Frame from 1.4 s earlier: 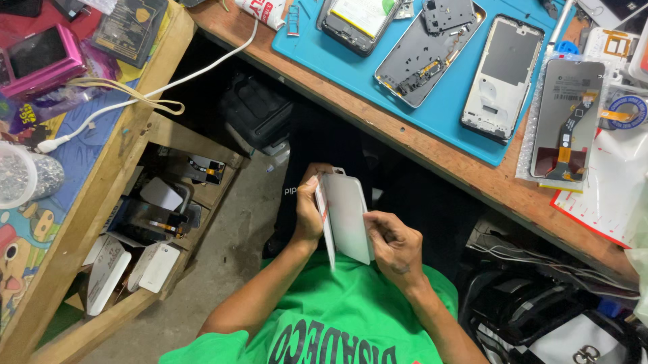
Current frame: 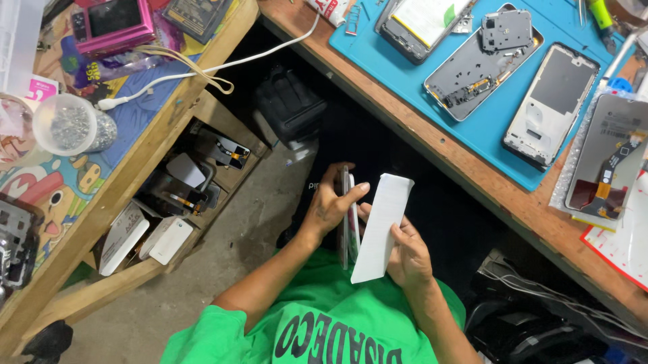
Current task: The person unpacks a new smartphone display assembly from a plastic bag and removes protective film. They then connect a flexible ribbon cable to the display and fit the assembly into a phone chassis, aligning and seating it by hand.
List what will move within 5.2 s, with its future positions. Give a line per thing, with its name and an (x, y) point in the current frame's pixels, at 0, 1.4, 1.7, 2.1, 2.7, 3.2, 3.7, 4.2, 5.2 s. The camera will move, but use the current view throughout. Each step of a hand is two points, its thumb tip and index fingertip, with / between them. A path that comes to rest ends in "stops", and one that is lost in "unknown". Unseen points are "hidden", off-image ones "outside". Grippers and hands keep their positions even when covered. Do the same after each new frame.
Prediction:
orange and white screen protector package: (347, 214) (293, 87) (292, 99) stops
white paper sleeve: (383, 227) (383, 231) (392, 217) (381, 190) (408, 191) (410, 244) (369, 239) (289, 84) (295, 89)
clear glass screen protector: hidden hidden hidden hidden (409, 132) (464, 204) (506, 226) (565, 275) (636, 339)
black phone display with orange ribbon cable: (609, 157) (609, 157) (609, 157) (609, 157) (609, 157) (609, 157) (609, 157) (609, 157) (634, 162)
left hand: (365, 187)/(352, 165) (296, 75)/(272, 62) (353, 185)/(369, 172) (399, 164)/(399, 175) (436, 214)/(434, 213) (424, 265)/(419, 253) (373, 238)/(367, 238) (301, 74)/(275, 69) (643, 194)/outside
right hand: (394, 224)/(379, 208) (401, 230)/(391, 217) (416, 224)/(412, 224) (406, 266)/(436, 229) (412, 240)/(462, 222) (480, 220)/(476, 227) (592, 232)/(584, 228) (632, 302)/(608, 295) outside

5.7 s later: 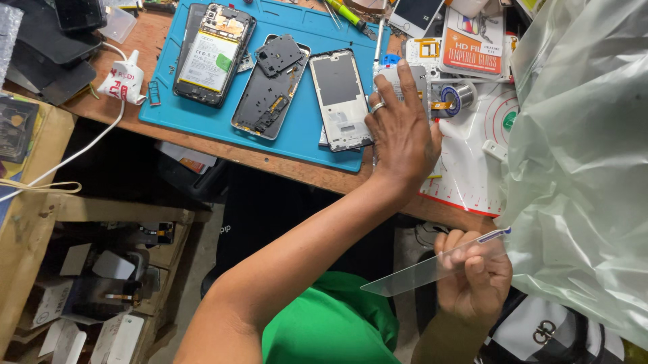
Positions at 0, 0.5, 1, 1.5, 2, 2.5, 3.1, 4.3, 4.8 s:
clear glass screen protector: (433, 267) (427, 270) (422, 276) (348, 282) (324, 267) (287, 274) stops
black phone display with orange ribbon cable: (408, 111) (409, 110) (413, 107) (236, 179) (197, 227) (207, 223) (256, 224) (277, 224) (279, 223)
left hand: (434, 127)/(398, 65) (432, 121)/(404, 62) (438, 105)/(377, 60) (205, 174)/(201, 117) (155, 239)/(166, 175) (180, 243)/(174, 191) (182, 241)/(194, 207) (230, 224)/(233, 221) (232, 227)/(229, 229)
right hand: (479, 264)/(466, 263) (469, 269)/(461, 266) (461, 270)/(450, 267) (371, 256)/(370, 260) (310, 257)/(310, 249) (265, 252)/(268, 208) (275, 252)/(268, 200) (296, 246)/(282, 205) (300, 244)/(291, 204)

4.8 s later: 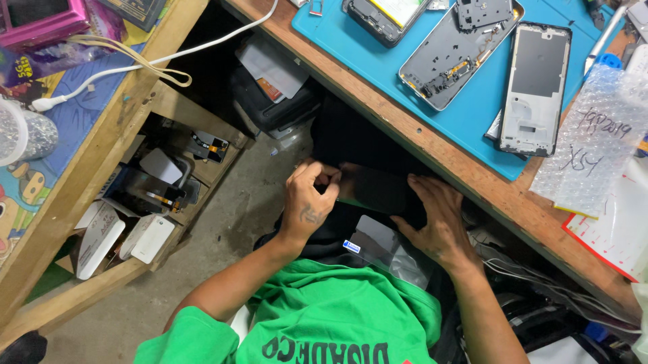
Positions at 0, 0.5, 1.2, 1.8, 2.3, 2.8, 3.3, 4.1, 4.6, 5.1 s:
clear film with red tab: hidden (361, 190) (381, 223) (399, 264) (409, 256) (547, 299) hidden hidden hidden hidden
left hand: (337, 178)/(333, 179) (353, 202)/(349, 200) (381, 253)/(376, 251) (387, 294)/(384, 290) (403, 311)/(399, 305) (398, 279)/(399, 260) (337, 201)/(331, 177) (451, 116)/(422, 37) (442, 101)/(424, 21) (402, 89)/(372, 36)
right hand: (396, 221)/(411, 179) (396, 219)/(414, 177) (400, 225)/(425, 187) (396, 226)/(430, 184) (411, 247)/(412, 230) (552, 289)/(562, 255) (608, 249)/outside (493, 126)/(616, 52) (412, 236)/(421, 186) (393, 230)/(393, 172)

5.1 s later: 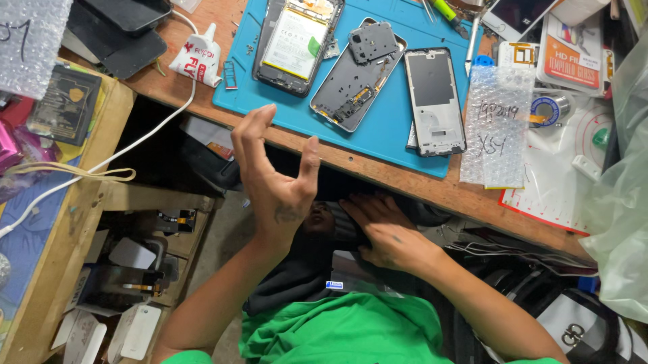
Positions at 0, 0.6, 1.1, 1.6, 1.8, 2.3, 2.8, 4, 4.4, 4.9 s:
black phone display with orange ribbon cable: (344, 224) (362, 234) (483, 255) outside outside (646, 227) (627, 186) (437, 126) (439, 129) (440, 124)
silver and black phone midframe: (434, 101) (434, 101) (434, 101) (432, 109) (438, 108) (472, 37) (324, 31) (314, 49) (324, 39) (311, 40)
left hand: (315, 142)/(273, 110) (313, 121)/(294, 93) (404, 98)/(468, 63) (438, 110)/(455, 102) (440, 111)/(462, 98) (425, 47)/outside (308, 57)/(322, 1) (305, 72)/(321, 12) (323, 50)/outside (363, 235)/(385, 169)
right hand: (363, 252)/(346, 200) (384, 267)/(373, 200) (482, 298)/(511, 213) (580, 296)/outside (589, 289)/outside (568, 271)/(634, 197) (566, 209)/(618, 135) (456, 157)/(464, 72) (456, 161)/(467, 79) (453, 161)/(478, 73)

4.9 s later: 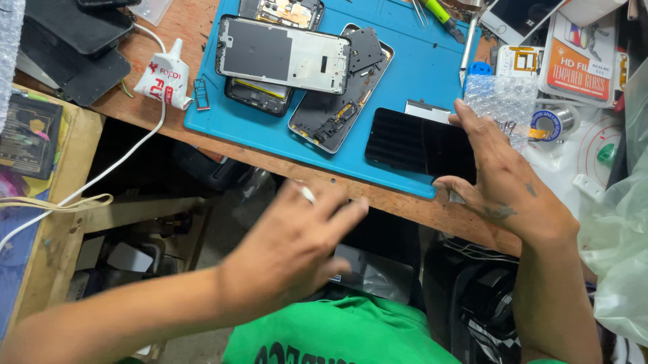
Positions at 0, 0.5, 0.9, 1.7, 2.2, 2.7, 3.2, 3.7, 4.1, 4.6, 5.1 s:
clear glass screen protector: (375, 273) (378, 286) (370, 288) (369, 284) (377, 288) (355, 260) (363, 245) (370, 259) (363, 282) (369, 280) (424, 284)
clear backing film with white tab: hidden hidden hidden hidden hidden hidden hidden hidden (359, 283) (362, 286) (431, 293)
left hand: (336, 274)/(356, 209) (346, 305)/(367, 251) (340, 308)/(362, 249) (338, 322)/(343, 240) (343, 291)/(350, 274) (321, 239)/(323, 231) (314, 223)/(323, 221) (317, 230)/(325, 237) (335, 262)/(341, 267) (345, 263)/(348, 267) (391, 288)/(392, 287)
right hand: (434, 190)/(460, 99) (417, 303)/(442, 259) (381, 337)/(392, 261) (388, 335)/(392, 266) (414, 331)/(388, 272) (396, 303)/(414, 247) (403, 277)/(428, 230) (404, 289)/(426, 240) (373, 305)/(389, 247) (371, 314)/(376, 254) (362, 318)/(366, 255)

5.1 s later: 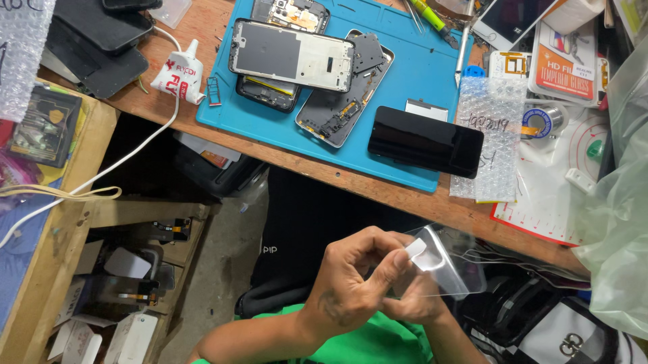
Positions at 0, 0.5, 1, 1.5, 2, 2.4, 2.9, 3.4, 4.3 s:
clear glass screen protector: (430, 269) (431, 268) (472, 273) (528, 201) (438, 146) (432, 147) stops
clear backing film with white tab: (443, 263) (399, 287) (371, 270) (340, 250) (340, 250) hidden hidden hidden hidden
left hand: (405, 259)/(405, 260) (343, 276)/(338, 283) (309, 269)/(305, 278) (291, 233)/(301, 222) (357, 188)/(353, 150) (382, 190)/(367, 131) (385, 191)/(366, 127) stops
right hand: (371, 302)/(374, 241) (423, 303)/(443, 227) (446, 300)/(485, 230) (489, 228)/(552, 173) (482, 179)/(512, 105) (476, 182)/(492, 109) (472, 186)/(487, 118) (469, 187)/(481, 121) (468, 187)/(481, 124)

